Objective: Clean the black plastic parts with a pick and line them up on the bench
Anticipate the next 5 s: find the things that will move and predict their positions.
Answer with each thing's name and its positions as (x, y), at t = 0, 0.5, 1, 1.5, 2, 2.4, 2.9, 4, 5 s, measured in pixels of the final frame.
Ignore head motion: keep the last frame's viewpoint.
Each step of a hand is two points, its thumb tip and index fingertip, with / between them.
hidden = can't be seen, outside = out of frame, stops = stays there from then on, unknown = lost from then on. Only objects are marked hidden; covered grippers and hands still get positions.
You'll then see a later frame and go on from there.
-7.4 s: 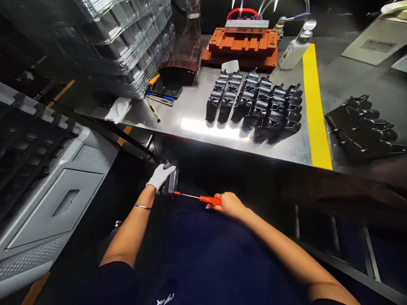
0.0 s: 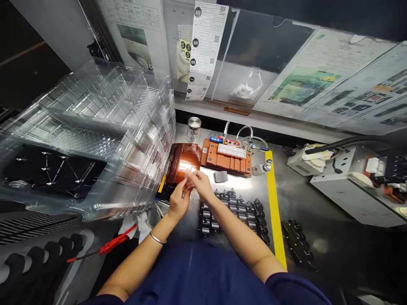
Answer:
amber film strip: (188, 182) (203, 187) (235, 214) (243, 217) (246, 226) (246, 231) (259, 221) (263, 209) (263, 212)
left hand: (190, 189)/(187, 181) (198, 197)/(197, 203) (234, 215)/(231, 222) (240, 209)/(238, 219) (243, 212)/(238, 222) (243, 219)/(239, 226) (226, 195)/(215, 184) (242, 213)/(232, 224) (241, 215)/(232, 227)
right hand: (190, 170)/(188, 177) (201, 199)/(197, 193) (236, 213)/(228, 215) (243, 206)/(235, 211) (242, 210)/(236, 214) (243, 214)/(236, 217) (258, 202)/(259, 201) (235, 221)/(228, 221) (238, 224)/(231, 223)

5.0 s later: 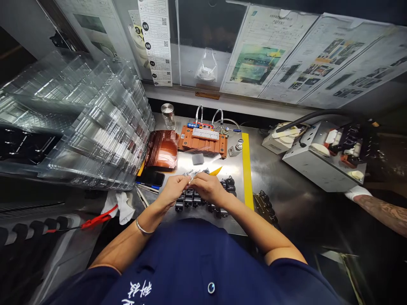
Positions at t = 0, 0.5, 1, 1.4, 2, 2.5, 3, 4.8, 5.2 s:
amber film strip: (213, 174) (193, 188) (192, 191) (197, 181) (193, 188) (193, 185) (194, 171) (222, 148) (214, 136)
left hand: (193, 176)/(186, 187) (194, 177)/(193, 182) (197, 182)/(196, 183) (195, 176)/(194, 179) (198, 180)/(196, 183) (198, 178)/(195, 182) (197, 176)/(192, 178) unknown
right hand: (191, 184)/(189, 186) (195, 182)/(194, 186) (195, 182)/(197, 184) (195, 182)/(191, 178) (199, 183)/(194, 184) (198, 182)/(195, 185) (195, 182)/(195, 180) (231, 155)/(227, 156) (227, 140)/(226, 143)

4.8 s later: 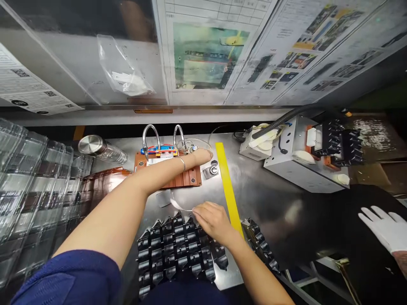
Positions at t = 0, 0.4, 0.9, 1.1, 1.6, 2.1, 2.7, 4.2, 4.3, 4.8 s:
black plastic part: (218, 252) (218, 252) (218, 252) (218, 252) (218, 252) (218, 252) (218, 252) (173, 165) stops
amber film strip: (180, 206) (169, 181) (166, 166) (165, 166) (165, 166) (165, 165) (164, 167) hidden hidden hidden
blue valve lever: hidden (204, 155) (204, 155) (204, 155) (204, 155) (204, 155) (204, 155) (204, 147) (204, 148) (209, 143)
right hand: (196, 213)/(192, 213) (190, 178)/(191, 180) (182, 168)/(187, 171) (182, 167)/(186, 169) (183, 166)/(187, 169) (183, 166)/(188, 169) (205, 207)/(210, 201) (204, 150)/(201, 150) (204, 149)/(201, 149) (202, 149)/(204, 146)

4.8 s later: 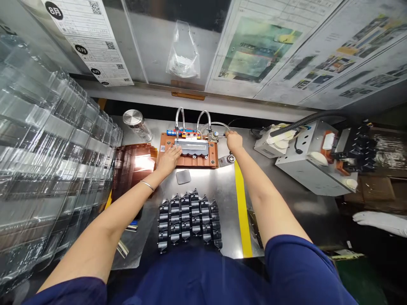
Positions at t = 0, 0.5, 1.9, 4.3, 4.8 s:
black plastic part: (192, 148) (190, 148) outside hidden outside
left hand: (178, 156)/(182, 153) (178, 152)/(173, 147) outside (214, 251)/(208, 237) (129, 212)/(129, 195)
right hand: (222, 139)/(224, 136) (202, 154)/(207, 143) (132, 196)/(132, 174) unknown

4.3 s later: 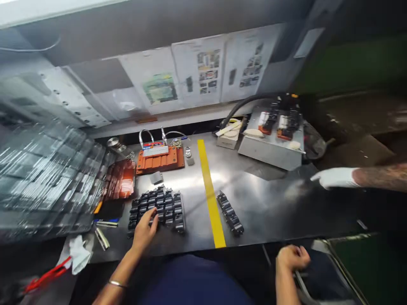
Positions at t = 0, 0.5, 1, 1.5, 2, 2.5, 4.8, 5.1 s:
amber film strip: hidden hidden (117, 188) (103, 183) (96, 191) (97, 193) (153, 168) (148, 157)
left hand: (156, 216)/(157, 210) (108, 204)/(110, 193) (91, 205)/(98, 207) (94, 189)/(103, 189) (94, 192)/(102, 190) (93, 193)/(102, 191) (182, 137)/(184, 138) (155, 144)/(156, 154)

